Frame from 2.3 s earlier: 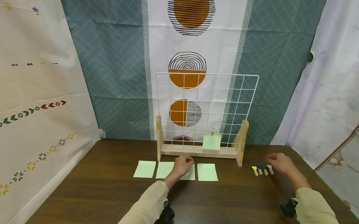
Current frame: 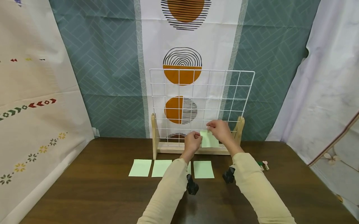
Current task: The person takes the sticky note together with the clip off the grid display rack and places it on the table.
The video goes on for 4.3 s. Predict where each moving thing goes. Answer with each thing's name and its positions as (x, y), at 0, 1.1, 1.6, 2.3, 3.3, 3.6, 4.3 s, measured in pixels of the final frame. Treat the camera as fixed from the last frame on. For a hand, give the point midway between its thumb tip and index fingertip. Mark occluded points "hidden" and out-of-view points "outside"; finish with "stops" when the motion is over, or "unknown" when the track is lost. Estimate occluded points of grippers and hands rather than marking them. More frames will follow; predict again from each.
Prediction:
light green sticky note: (209, 139) (210, 140) (210, 145) (225, 162) (223, 168) stops
wooden clip with white heart: (209, 129) (213, 125) (218, 128) (237, 139) (268, 158) (272, 163) hidden
left hand: (200, 137) (200, 139) (200, 144) (214, 160) (212, 166) stops
right hand: (206, 126) (211, 123) (216, 125) (235, 136) (267, 156) (272, 160) unknown

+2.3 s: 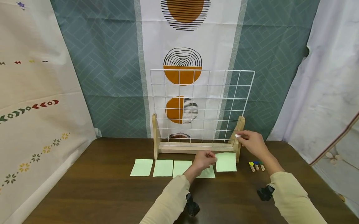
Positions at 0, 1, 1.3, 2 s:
wooden clip with white heart: (238, 138) (269, 158) (273, 162) hidden
right hand: (236, 136) (268, 155) (273, 159) unknown

